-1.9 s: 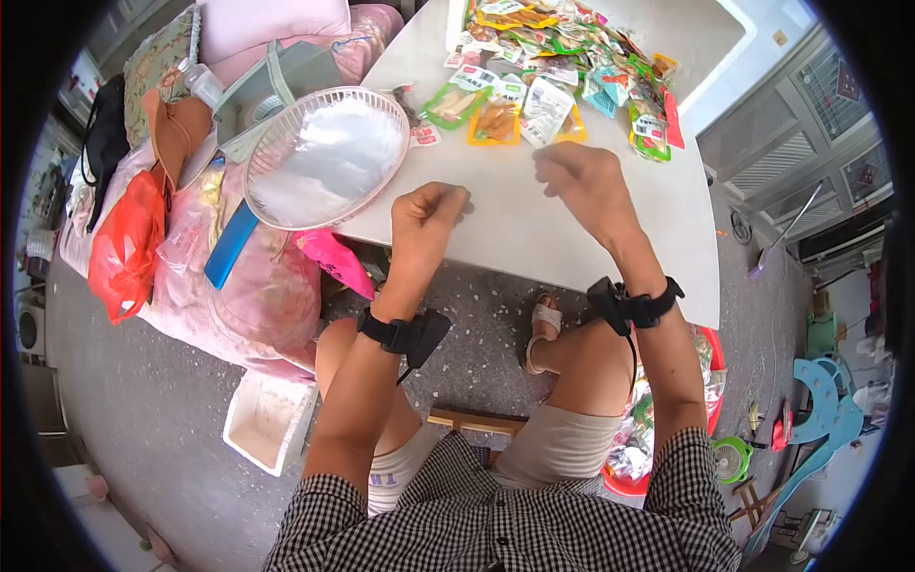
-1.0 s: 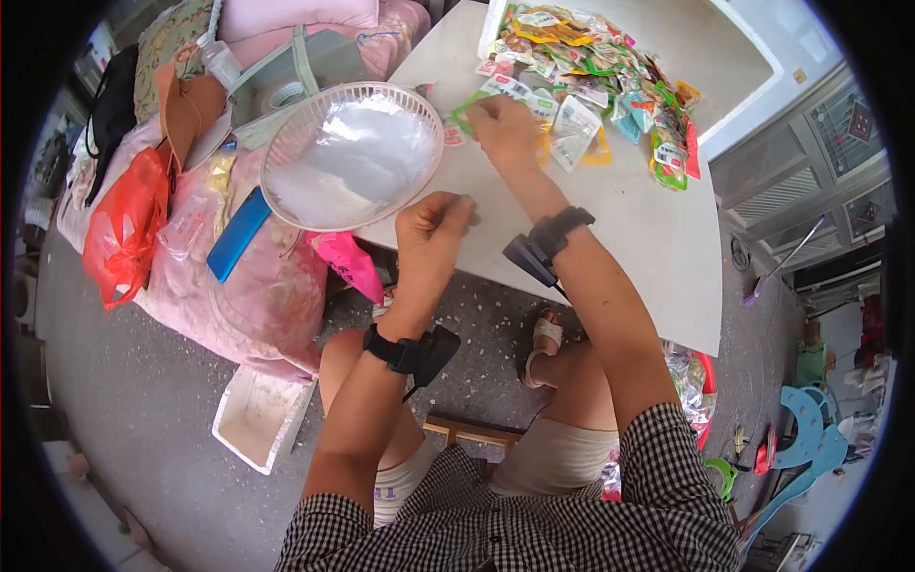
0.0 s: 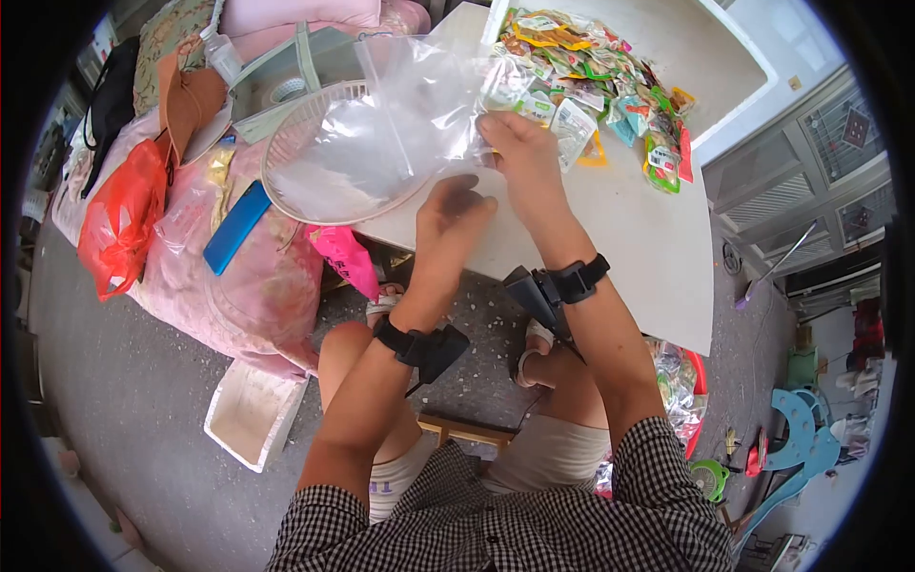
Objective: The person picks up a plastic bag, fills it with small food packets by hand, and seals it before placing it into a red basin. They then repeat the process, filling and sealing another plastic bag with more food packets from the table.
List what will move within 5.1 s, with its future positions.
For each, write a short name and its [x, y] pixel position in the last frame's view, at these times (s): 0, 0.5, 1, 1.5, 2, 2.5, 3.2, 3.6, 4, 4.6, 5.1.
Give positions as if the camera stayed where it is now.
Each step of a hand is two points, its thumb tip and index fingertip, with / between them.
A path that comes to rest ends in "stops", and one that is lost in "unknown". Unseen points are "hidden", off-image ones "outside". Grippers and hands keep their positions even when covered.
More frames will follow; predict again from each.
clear zip plastic bag: [426, 100] [508, 168] [524, 191] [530, 198] [531, 201] [522, 207] [515, 210] [516, 208] [512, 204] [484, 213] [489, 213]
dark meat snack packet: [440, 115] [440, 115] [440, 115] [440, 115] [440, 115] [440, 115] [440, 115] [440, 115] [440, 115] [440, 115] [450, 91]
left hand: [490, 204]/[484, 185] [502, 203]/[505, 201] [537, 237]/[549, 208] [553, 248]/[563, 215] [570, 251]/[570, 226] [563, 243]/[562, 240] [544, 234]/[543, 243] [534, 223]/[529, 218] [534, 243]/[540, 226] [510, 243]/[516, 238] [516, 247]/[521, 233]
right hand: [484, 122]/[472, 128] [547, 207]/[544, 208] [560, 219]/[557, 214] [567, 223]/[564, 224] [574, 222]/[566, 228] [565, 223]/[563, 233] [558, 229]/[552, 241] [570, 241]/[575, 248] [594, 222]/[591, 214] [457, 135]/[452, 105] [457, 109]/[455, 104]

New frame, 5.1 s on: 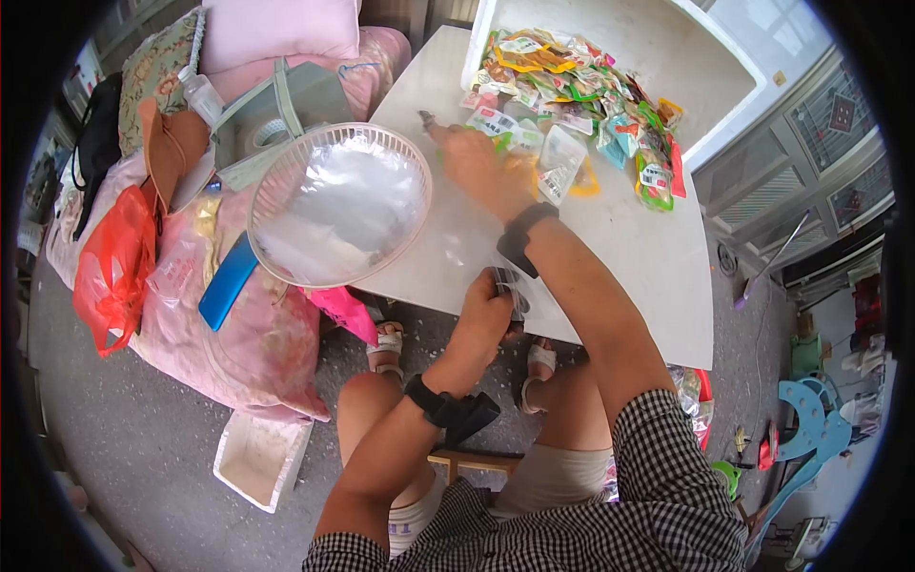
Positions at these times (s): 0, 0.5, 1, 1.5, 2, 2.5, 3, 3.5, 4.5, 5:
clear zip plastic bag: [483, 260] [559, 224] [570, 265] [590, 295] [560, 277] [546, 268] [542, 265] [553, 270] [563, 277] [542, 266]
dark meat snack packet: [435, 130] [621, 197] [621, 357] [612, 308] [567, 278] [559, 269] [558, 265] [562, 267] [566, 266] [556, 264]
dark meat snack packet: hidden hidden hidden hidden hidden [519, 110] [513, 91] [666, 191] [598, 349] [537, 267]
left hand: [513, 293]/[518, 278] [498, 253]/[507, 215] [552, 300]/[557, 293] [591, 330]/[608, 314] [575, 335]/[585, 317] [561, 346]/[561, 326] [556, 345]/[557, 325] [561, 322]/[565, 316] [572, 312]/[579, 299] [573, 321]/[584, 309]
right hand: [443, 149]/[441, 143] [667, 231]/[652, 215] [662, 361]/[651, 355] [641, 340]/[629, 325] [604, 332]/[593, 338] [540, 124]/[544, 135] [522, 102]/[526, 102] [689, 182]/[680, 188] [654, 356]/[607, 326] [571, 313]/[562, 305]

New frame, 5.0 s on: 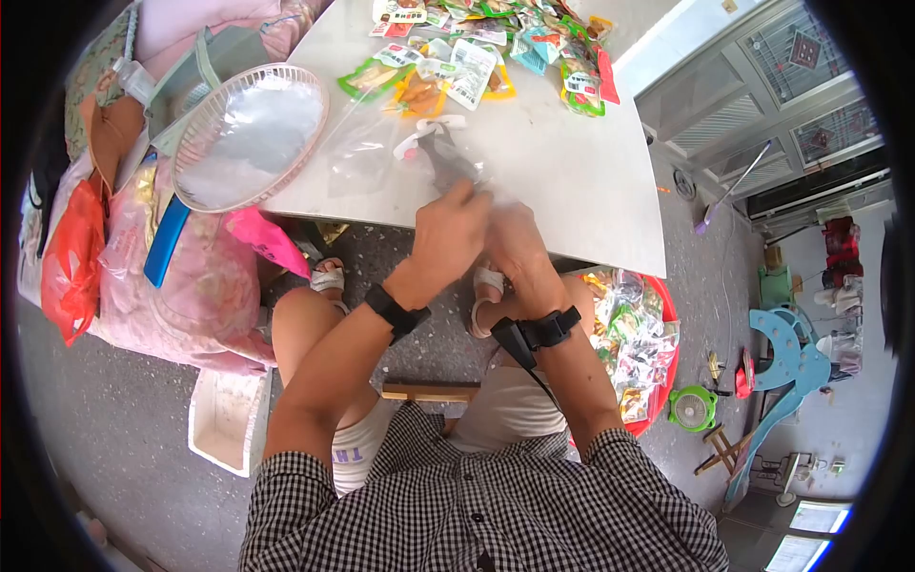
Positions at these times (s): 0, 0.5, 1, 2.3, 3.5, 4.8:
dark meat snack packet: [440, 164] [421, 162] [424, 167] [427, 168] [424, 162] hidden
dark meat snack packet: hidden [575, 47] [575, 47] [547, 159] [520, 241] [442, 161]
left hand: [480, 210]/[489, 196] [472, 212]/[476, 204] [464, 223]/[467, 214] [473, 215]/[474, 208] [466, 212]/[464, 209] [457, 220]/[456, 187]
right hand: [484, 208]/[475, 202] [466, 212]/[466, 232] [518, 78]/[517, 83] [579, 181]/[578, 183] [557, 252]/[547, 234] [500, 229]/[494, 221]

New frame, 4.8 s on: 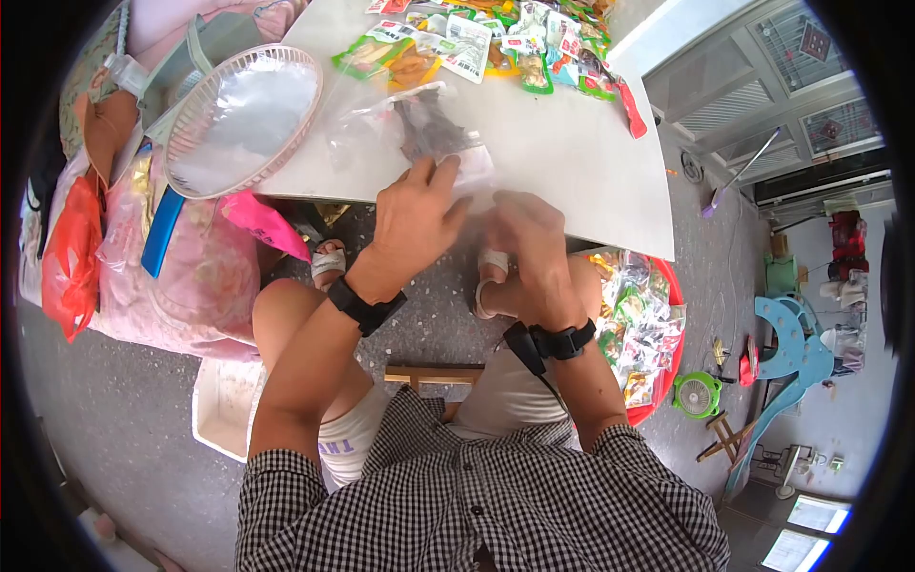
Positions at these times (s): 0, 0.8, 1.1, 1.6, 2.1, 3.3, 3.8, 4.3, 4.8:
clear zip plastic bag: [432, 136] [452, 126] [442, 127] [458, 132] [472, 137] [483, 141] [489, 148] [491, 191] [475, 200]
left hand: [457, 198]/[456, 163] [395, 90]/[388, 84] [379, 81]/[383, 74] [438, 83]/[436, 73] [461, 90]/[458, 78] [455, 97]/[446, 84] [442, 89]/[437, 83] [463, 113]/[457, 102] [419, 170]/[424, 139]
right hand: [503, 207]/[497, 199] [530, 83]/[524, 75] [511, 70]/[507, 84] [512, 75]/[505, 75] [494, 90]/[488, 80] [515, 91]/[513, 94] [521, 103]/[518, 103] [519, 145]/[521, 138] [539, 137]/[543, 138]

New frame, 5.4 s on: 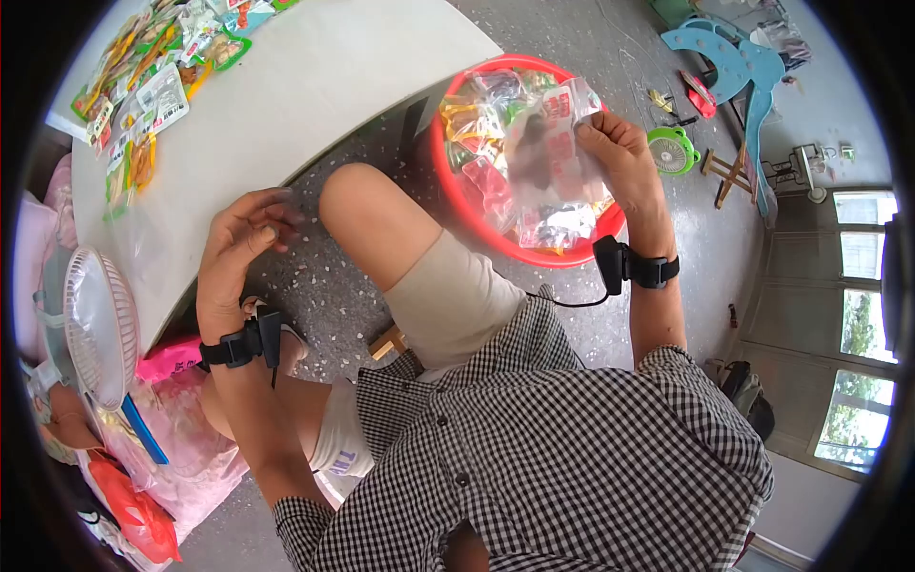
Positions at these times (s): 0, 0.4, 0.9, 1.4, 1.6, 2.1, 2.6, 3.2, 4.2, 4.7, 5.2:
clear zip plastic bag: [552, 146] [554, 184] [545, 136] [516, 178] [514, 187] [511, 170] hidden hidden hidden hidden hidden
clear zip plastic bag: [143, 236] [143, 236] [143, 236] [143, 236] [143, 236] [143, 236] [143, 236] [132, 227] [129, 195] [162, 205] [169, 207]
left hand: [276, 230]/[288, 195] [273, 237]/[280, 206] [290, 233]/[291, 208] [301, 237]/[299, 214] [297, 240]/[296, 218] [282, 256]/[278, 230] [212, 244]/[210, 223] [115, 288]/[120, 286] [141, 239]/[120, 226] [176, 194]/[148, 191] [204, 182]/[176, 178]
right hand: [582, 130]/[573, 131] [581, 177]/[572, 173] [580, 146]/[574, 141] [508, 214]/[510, 208] [525, 211]/[523, 208] [517, 205]/[511, 200] [505, 141]/[506, 147] [109, 209]/[106, 186] [123, 222]/[123, 219] [167, 171]/[169, 178] [172, 169]/[178, 172]

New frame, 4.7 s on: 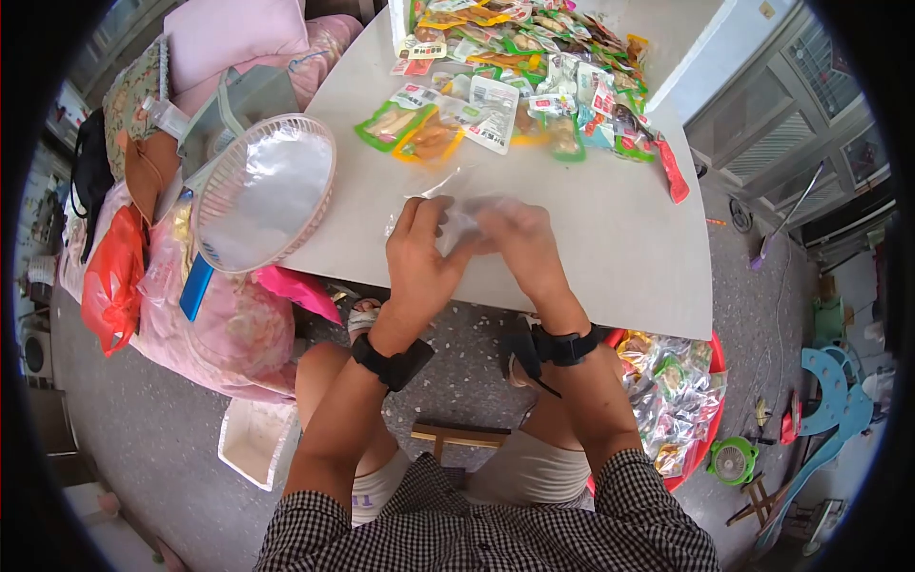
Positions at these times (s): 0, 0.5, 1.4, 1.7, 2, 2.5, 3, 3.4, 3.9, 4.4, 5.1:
clear zip plastic bag: [436, 212] [437, 219] [454, 214] [410, 210] [414, 205] [380, 208] [380, 204] [377, 204] [383, 211] [386, 215] [407, 226]
yellow-edged snack packet: [436, 134] [436, 134] [436, 134] [436, 134] [436, 134] [436, 134] [436, 134] [429, 138] [420, 160] [458, 152] [486, 229]
white snack packet: [490, 113] [490, 113] [490, 113] [490, 113] [490, 113] [490, 113] [490, 113] [488, 93] [463, 124] stops
left hand: [468, 235]/[452, 203] [491, 249]/[476, 220] [419, 222]/[415, 214] [442, 248]/[446, 227] [420, 238]/[425, 214] [416, 248]/[415, 244] [410, 242]/[406, 242] [410, 237]/[406, 239] [423, 240]/[419, 240] [424, 237]/[420, 237] [464, 266]/[465, 256]
right hand: [482, 212]/[471, 211] [487, 215]/[481, 217] [495, 219]/[492, 203] [478, 204]/[479, 188] [482, 206]/[472, 201] [494, 212]/[491, 206] [463, 152]/[470, 156] [434, 135]/[469, 89] [451, 150]/[478, 150] [482, 152]/[494, 156] [517, 250]/[512, 250]

